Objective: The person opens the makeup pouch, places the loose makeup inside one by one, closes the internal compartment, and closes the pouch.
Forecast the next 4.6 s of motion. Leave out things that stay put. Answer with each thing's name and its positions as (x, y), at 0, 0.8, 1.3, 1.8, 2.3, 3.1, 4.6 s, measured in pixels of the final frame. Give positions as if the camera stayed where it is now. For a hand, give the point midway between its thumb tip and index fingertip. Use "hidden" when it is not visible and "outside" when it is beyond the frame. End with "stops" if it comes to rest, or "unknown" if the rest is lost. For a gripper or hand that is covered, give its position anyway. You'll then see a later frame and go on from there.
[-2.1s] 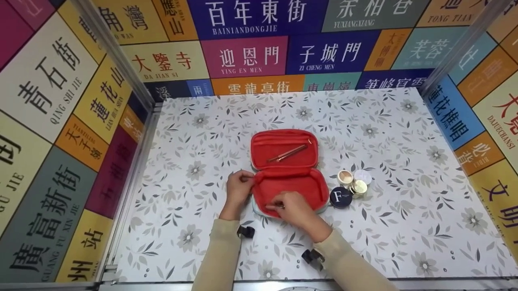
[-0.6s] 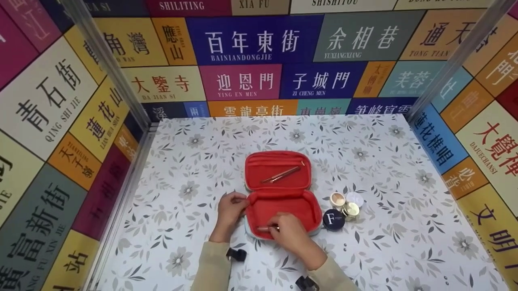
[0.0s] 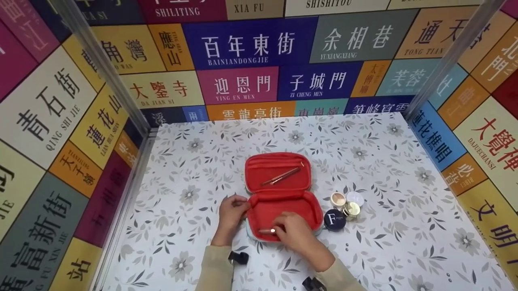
dark round compact with letter F: (334, 219) (334, 219) (334, 219) (334, 219) (330, 218) (328, 221) (324, 212)
right hand: (280, 221) (309, 206) (329, 201) (332, 206) (331, 212) (333, 218) (326, 206)

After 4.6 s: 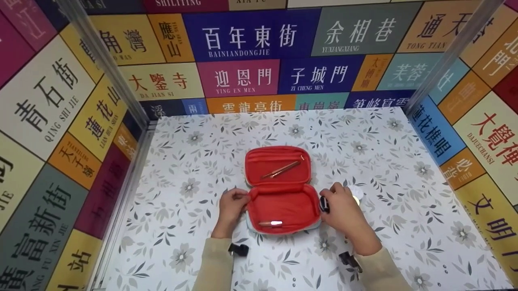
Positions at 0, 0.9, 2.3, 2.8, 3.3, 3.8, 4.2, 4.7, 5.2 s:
dark round compact with letter F: (325, 205) (293, 197) (261, 202) stops
right hand: (326, 199) (294, 193) (263, 197) (262, 198) (266, 197) (277, 197) (299, 193) (322, 192) (334, 192)

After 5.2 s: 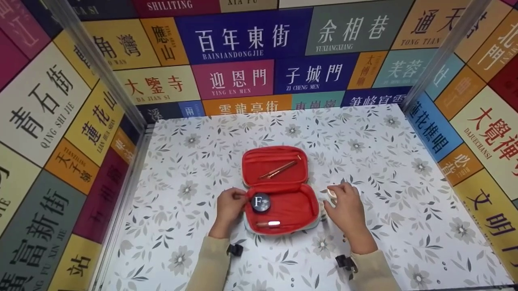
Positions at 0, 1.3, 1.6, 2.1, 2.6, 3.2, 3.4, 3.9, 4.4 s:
gold-lidded jar: hidden (346, 199) (345, 200) (345, 201) (344, 203) (344, 203) (344, 201) (329, 196) (309, 190)
right hand: (331, 191) (347, 191) (347, 192) (347, 196) (347, 199) (346, 202) (343, 198) (329, 190) (310, 185)

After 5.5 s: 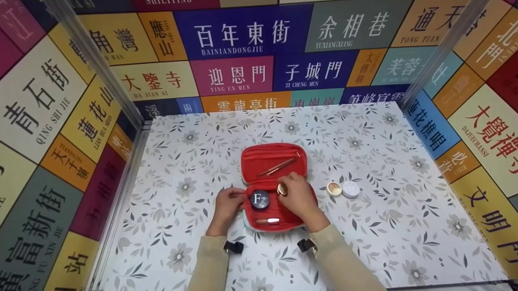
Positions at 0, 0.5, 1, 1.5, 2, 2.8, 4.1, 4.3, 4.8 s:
right hand: (284, 185) (279, 189) (278, 191) (277, 191) (277, 190) (280, 191) (329, 176) (336, 174) (346, 180)

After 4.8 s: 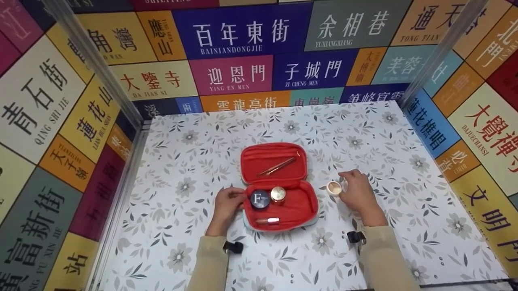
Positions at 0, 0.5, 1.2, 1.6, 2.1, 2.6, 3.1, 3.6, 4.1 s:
white round jar: (345, 186) (347, 188) (347, 188) (347, 188) (349, 184) (341, 184) (332, 184) (315, 185) (299, 189)
right hand: (346, 179) (348, 182) (350, 183) (352, 183) (353, 179) (344, 178) (334, 178) (317, 179) (299, 184)

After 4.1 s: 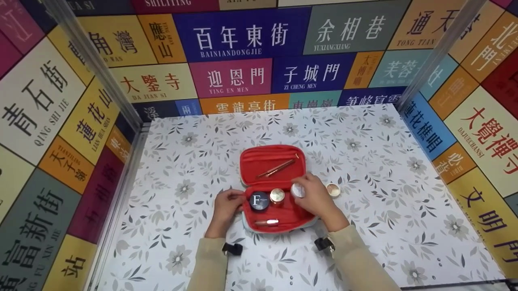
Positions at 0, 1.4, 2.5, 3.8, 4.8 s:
right hand: (298, 186) (294, 193) (295, 195) (321, 174) (337, 180)

